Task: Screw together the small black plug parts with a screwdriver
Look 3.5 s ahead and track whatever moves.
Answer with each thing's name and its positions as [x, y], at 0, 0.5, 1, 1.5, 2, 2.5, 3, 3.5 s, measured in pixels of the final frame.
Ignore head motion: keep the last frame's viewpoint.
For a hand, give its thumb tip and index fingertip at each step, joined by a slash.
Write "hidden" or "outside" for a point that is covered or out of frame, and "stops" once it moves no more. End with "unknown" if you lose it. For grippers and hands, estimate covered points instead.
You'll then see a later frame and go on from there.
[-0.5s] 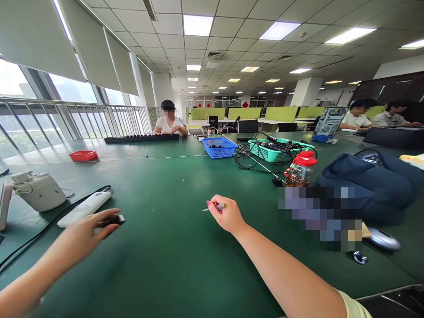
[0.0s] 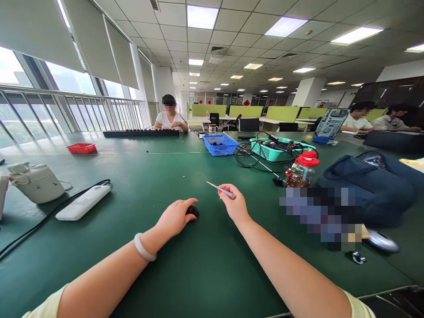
small clear-handled screwdriver: [222, 190] [212, 208] [209, 215] [215, 200] stops
left hand: [205, 212]/[208, 198] [205, 216]/[206, 206] [202, 215]/[206, 204] [200, 215]/[205, 202] [200, 214]/[206, 205] stops
right hand: [228, 188]/[229, 188] [219, 203]/[219, 208] [216, 212]/[215, 215] [226, 192]/[226, 198] [224, 193]/[225, 199] [222, 187]/[225, 195] [224, 189]/[226, 197] [224, 190]/[225, 196]

